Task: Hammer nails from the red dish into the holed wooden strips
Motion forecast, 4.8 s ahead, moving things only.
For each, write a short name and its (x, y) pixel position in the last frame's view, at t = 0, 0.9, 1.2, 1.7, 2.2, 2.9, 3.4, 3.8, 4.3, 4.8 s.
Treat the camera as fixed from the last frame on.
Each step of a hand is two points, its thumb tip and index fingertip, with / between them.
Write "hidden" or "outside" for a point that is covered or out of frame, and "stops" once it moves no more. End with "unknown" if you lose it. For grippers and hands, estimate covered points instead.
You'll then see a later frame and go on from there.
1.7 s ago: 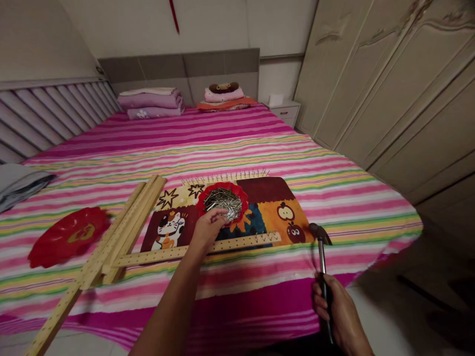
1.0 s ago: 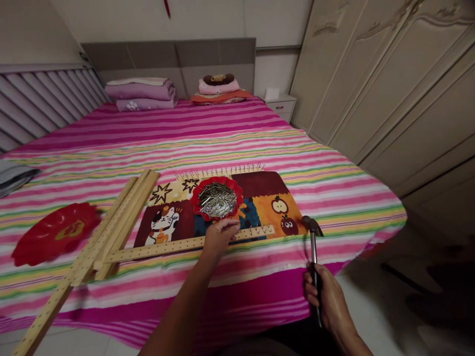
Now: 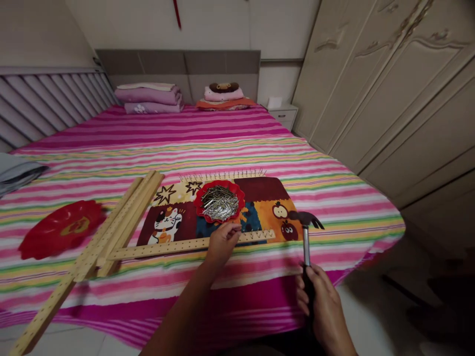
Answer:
claw hammer: (307, 259) (305, 268) (305, 267) (305, 268) (304, 268) (305, 268) (304, 267) (305, 269) (297, 263) (306, 269)
metal nail: hidden hidden (220, 210) (226, 220) (231, 233) (239, 233) (244, 234) (249, 236) (247, 236) hidden
left hand: (239, 230)/(242, 227) (222, 211)/(224, 214) (223, 211)/(222, 211) (228, 226)/(226, 218) (235, 235)/(230, 238) (242, 235)/(239, 234) (243, 237)/(245, 237) (245, 239)/(248, 241) (245, 239)/(247, 241) (223, 217)/(226, 216)
right hand: (306, 267)/(303, 270) (305, 271)/(302, 275) (305, 271)/(300, 274) (303, 270)/(300, 273) (303, 269)/(301, 274) (303, 269)/(301, 273) (304, 269)/(303, 275) (304, 272)/(301, 275) (297, 274)/(297, 267) (305, 272)/(303, 275)

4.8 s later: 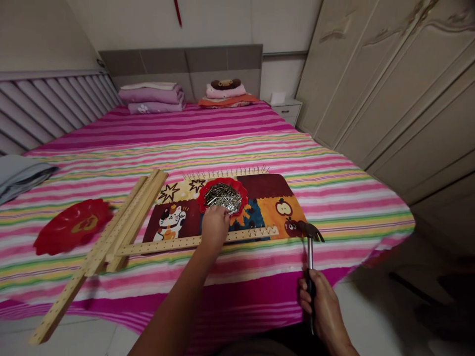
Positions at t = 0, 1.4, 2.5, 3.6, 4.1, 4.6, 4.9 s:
metal nail: hidden (233, 225) (244, 226) hidden hidden hidden hidden
metal nail: hidden hidden hidden hidden (222, 201) (219, 210) (226, 225)
left hand: (226, 214)/(229, 213) (234, 229)/(233, 225) (241, 230)/(246, 228) (224, 216)/(229, 214) (222, 206)/(225, 207) (219, 212)/(222, 208) (228, 228)/(229, 224)

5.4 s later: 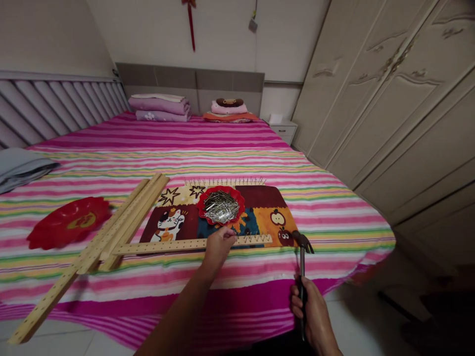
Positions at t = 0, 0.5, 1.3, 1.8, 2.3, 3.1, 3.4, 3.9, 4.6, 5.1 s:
metal nail: hidden hidden hidden hidden (220, 211) (232, 232) (232, 233) (234, 235) (232, 234) hidden
left hand: (237, 237)/(235, 237) (237, 241)/(239, 244) (235, 243)/(238, 242) (222, 217)/(224, 218) (222, 214)/(221, 213) (232, 234)/(235, 232) (231, 234)/(235, 232) (232, 237)/(237, 237) (226, 235)/(231, 231) (214, 213)/(216, 215)

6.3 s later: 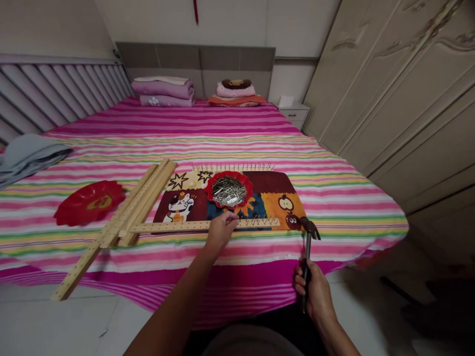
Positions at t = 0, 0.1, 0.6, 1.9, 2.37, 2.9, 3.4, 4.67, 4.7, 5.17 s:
claw hammer: (307, 257) (308, 257) (307, 257) (300, 253) (298, 252) (298, 253) (299, 254) hidden hidden hidden
metal nail: hidden hidden hidden hidden (229, 194) (230, 212) (232, 216) hidden hidden hidden
left hand: (238, 220)/(238, 220) (239, 221)/(239, 220) (239, 220)/(240, 221) (229, 201)/(231, 202) (228, 196)/(230, 198) (232, 215)/(231, 211) (233, 217)/(234, 215) (225, 212)/(230, 209) (223, 208)/(228, 206) (221, 197)/(224, 199)

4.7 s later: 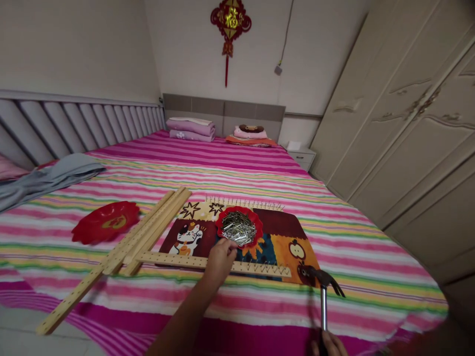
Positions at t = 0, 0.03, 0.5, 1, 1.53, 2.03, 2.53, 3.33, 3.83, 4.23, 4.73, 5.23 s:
claw hammer: hidden hidden hidden hidden (320, 325) (321, 323) (282, 294) (312, 318) (311, 316) (312, 318) stops
metal nail: hidden hidden hidden (234, 240) (241, 261) (242, 263) (243, 265) hidden hidden hidden hidden hidden
metal nail: hidden hidden hidden hidden hidden hidden hidden hidden (231, 227) (231, 243) (234, 258) (234, 261)
left hand: (234, 250)/(239, 248) (233, 246)/(238, 244) (232, 233)/(234, 236) (232, 246)/(235, 241) (242, 262)/(242, 259) (242, 264)/(244, 265) (242, 268)/(243, 273) (230, 233)/(228, 235) (231, 231)/(232, 234) (230, 244)/(230, 244) (234, 258)/(235, 260) (233, 261)/(235, 263)

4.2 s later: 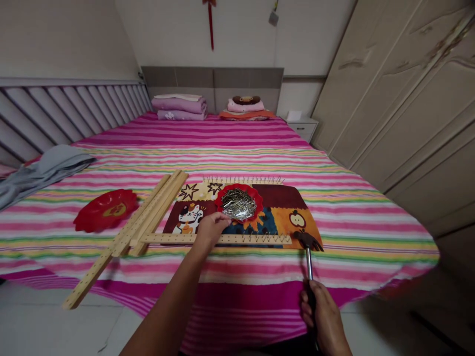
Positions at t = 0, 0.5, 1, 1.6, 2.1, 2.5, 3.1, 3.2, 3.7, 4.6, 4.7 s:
claw hammer: (310, 277) (310, 278) (311, 279) (287, 255) (312, 276) stops
metal nail: (230, 220) (235, 233) (235, 236) (235, 235) hidden hidden hidden hidden hidden hidden hidden
metal nail: hidden hidden hidden hidden hidden hidden (228, 222) (228, 223) (226, 234) (234, 237) (235, 237)
left hand: (230, 221)/(229, 221) (235, 233)/(236, 234) (234, 236)/(236, 238) (235, 237)/(236, 239) (232, 212)/(233, 214) (230, 210)/(231, 214) (232, 225)/(228, 221) (231, 227)/(227, 222) (230, 238)/(228, 232) (235, 238)/(236, 239) (236, 238)/(236, 239)
right hand: (310, 280)/(307, 287) (310, 279)/(308, 286) (311, 282)/(307, 286) (289, 268)/(287, 264) (312, 278)/(309, 283) stops

